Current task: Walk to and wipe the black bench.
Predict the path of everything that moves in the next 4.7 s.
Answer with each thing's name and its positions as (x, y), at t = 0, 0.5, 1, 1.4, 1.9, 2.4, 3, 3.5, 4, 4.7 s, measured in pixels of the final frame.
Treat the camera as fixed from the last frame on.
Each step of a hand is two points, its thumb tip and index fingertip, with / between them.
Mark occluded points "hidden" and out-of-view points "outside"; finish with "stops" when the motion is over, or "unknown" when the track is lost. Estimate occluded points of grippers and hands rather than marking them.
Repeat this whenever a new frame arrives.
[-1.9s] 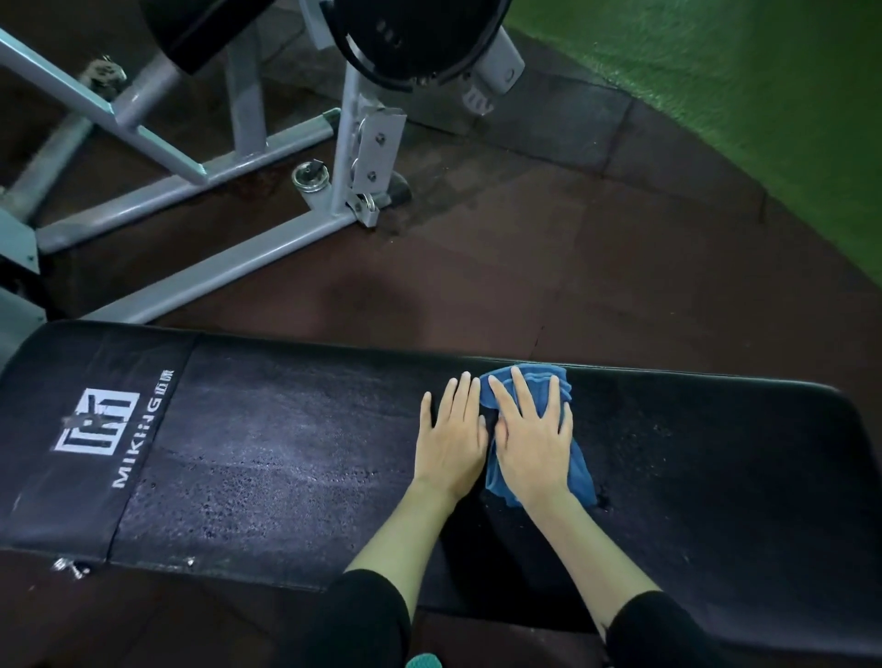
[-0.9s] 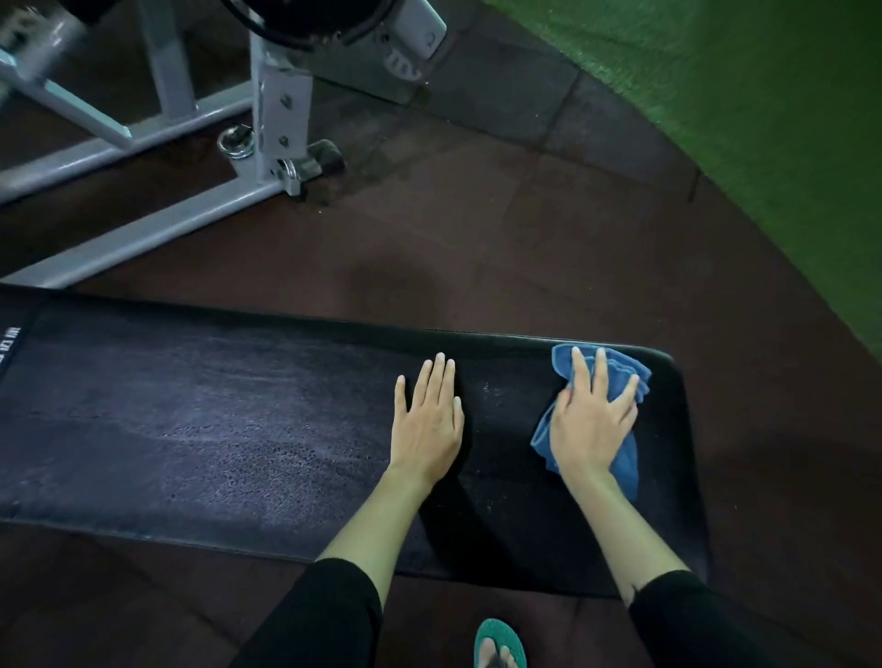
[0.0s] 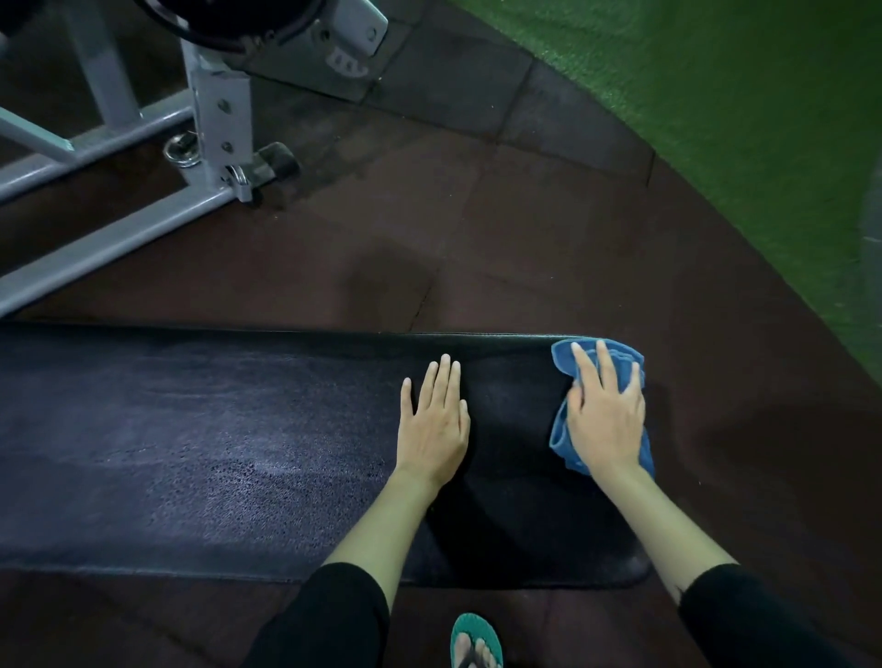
blue cleaning cloth: (601, 406) (528, 407) (554, 448) (557, 483) (516, 527) (579, 535) (553, 541) (395, 526) (447, 527) (306, 529)
left hand: (458, 403)/(449, 368) (454, 403)/(446, 371) (458, 429)/(449, 394) (439, 484)/(435, 444) (425, 516)/(423, 469) (441, 524)/(437, 478) (402, 526)/(398, 479) (301, 512)/(305, 471) (282, 513)/(285, 468) (224, 522)/(232, 477)
right hand: (576, 389)/(580, 352) (501, 395)/(494, 360) (518, 424)/(526, 389) (519, 459)/(529, 423) (488, 518)/(477, 473) (548, 511)/(565, 466) (527, 522)/(540, 480) (364, 515)/(376, 466) (429, 513)/(440, 465) (276, 521)/(293, 471)

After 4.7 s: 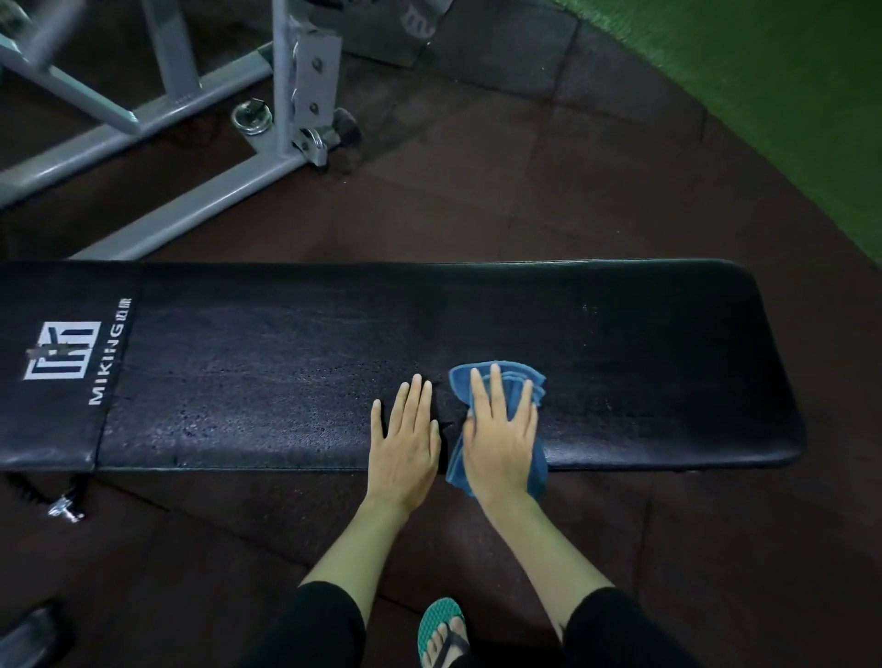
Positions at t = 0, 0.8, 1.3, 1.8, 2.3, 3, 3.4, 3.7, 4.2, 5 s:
blue cleaning cloth: (498, 428) (569, 424) (489, 423) (467, 420) (391, 422) (370, 418) (355, 417) (458, 414) (410, 417) (206, 416)
left hand: (430, 423)/(421, 389) (428, 420)/(420, 388) (408, 413)/(405, 380) (337, 408)/(339, 377) (310, 409)/(314, 376) (284, 410)/(286, 377) (258, 408)/(264, 374) (259, 410)/(265, 376) (253, 410)/(261, 377) (127, 402)/(145, 371)
right hand: (467, 424)/(478, 380) (545, 415)/(556, 377) (465, 412)/(470, 376) (446, 404)/(458, 372) (369, 413)/(377, 378) (346, 407)/(357, 369) (333, 410)/(337, 372) (437, 397)/(457, 365) (394, 406)/(411, 369) (183, 413)/(194, 366)

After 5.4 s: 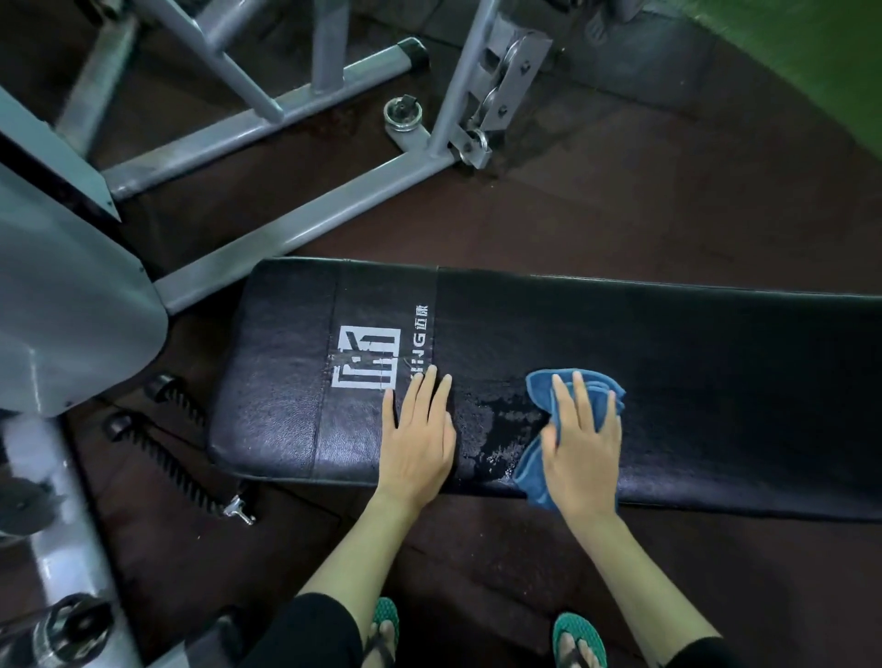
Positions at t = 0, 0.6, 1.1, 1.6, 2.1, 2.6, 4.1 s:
blue cleaning cloth: (569, 435) (482, 430) (426, 429) (412, 436) (334, 425) (427, 427) (666, 450)
left hand: (443, 419)/(441, 383) (365, 422)/(365, 389) (352, 428)/(353, 389) (320, 423)/(326, 386) (271, 416)/(270, 382) (332, 422)/(333, 385) (574, 444)/(564, 408)
right hand: (550, 429)/(559, 385) (462, 410)/(482, 369) (403, 425)/(407, 375) (389, 422)/(407, 377) (304, 427)/(301, 375) (405, 414)/(421, 370) (648, 440)/(651, 397)

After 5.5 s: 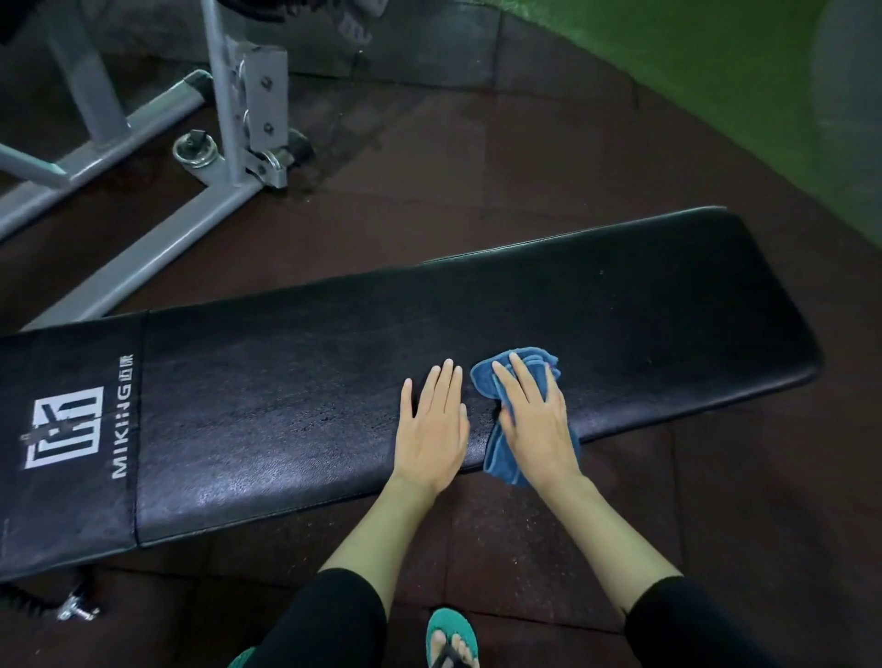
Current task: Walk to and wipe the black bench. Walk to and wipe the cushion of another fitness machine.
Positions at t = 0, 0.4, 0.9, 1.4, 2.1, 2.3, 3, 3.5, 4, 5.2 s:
blue cleaning cloth: (522, 415) (520, 423) (510, 431) (530, 429) outside hidden hidden hidden outside outside
left hand: (458, 407)/(450, 376) (454, 413)/(450, 387) (439, 397)/(436, 364) (470, 369)/(469, 338) outside unknown
right hand: (505, 417)/(501, 369) (513, 447)/(503, 390) (514, 401)/(518, 360) (542, 378)/(560, 337) outside unknown

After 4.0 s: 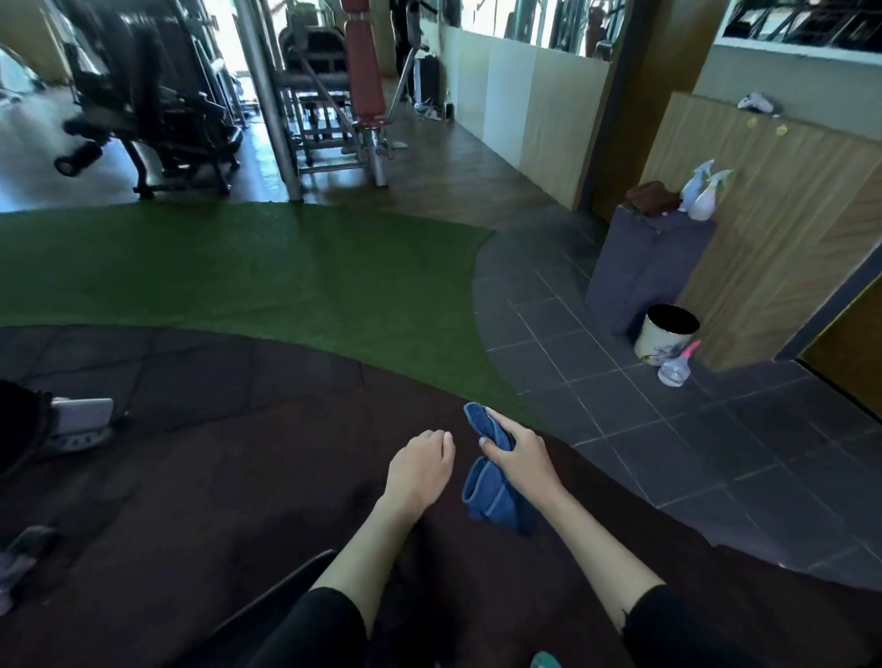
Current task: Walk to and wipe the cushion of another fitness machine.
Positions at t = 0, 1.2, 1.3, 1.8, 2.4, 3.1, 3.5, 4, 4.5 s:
blue cleaning cloth: (495, 471) (391, 281) (377, 273) (309, 239) (222, 221) (111, 195) (55, 187) outside outside
left hand: (447, 433)/(446, 456) (355, 275)/(358, 290) (341, 265)/(344, 280) (280, 238)/(285, 248) (191, 215)/(200, 227) (78, 190)/(89, 199) (21, 183)/(34, 191) outside outside
right hand: (481, 439)/(485, 405) (376, 270)/(370, 256) (362, 262)/(355, 249) (294, 229)/(283, 220) (205, 213)/(193, 206) (91, 187)/(81, 182) (33, 180)/(21, 176) outside outside

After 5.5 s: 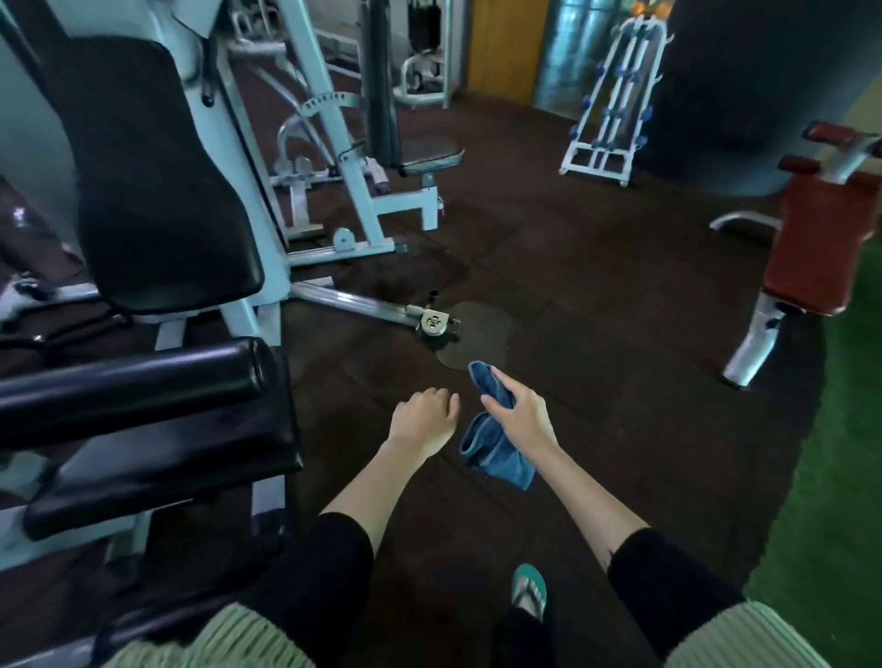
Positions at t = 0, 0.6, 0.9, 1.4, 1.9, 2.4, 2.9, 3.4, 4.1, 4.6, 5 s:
blue cleaning cloth: (493, 430) (447, 301) (392, 265) (326, 236) (278, 247) (247, 281) (246, 331) (236, 394) (237, 415) (236, 415) (264, 405)
left hand: (455, 394)/(446, 404) (410, 289)/(405, 306) (357, 258)/(356, 275) (295, 243)/(298, 257) (257, 260)/(263, 276) (233, 292)/(244, 307) (241, 340)/(250, 350) (249, 398)/(242, 416) (278, 417)/(263, 433) stops
right hand: (482, 395)/(493, 366) (430, 281)/(425, 263) (374, 249)/(365, 235) (308, 226)/(292, 215) (259, 244)/(235, 242) (228, 281)/(201, 283) (235, 334)/(209, 340) (235, 399)/(210, 407) (235, 419)/(214, 432) (235, 419)/(220, 432) (272, 409)/(262, 424)

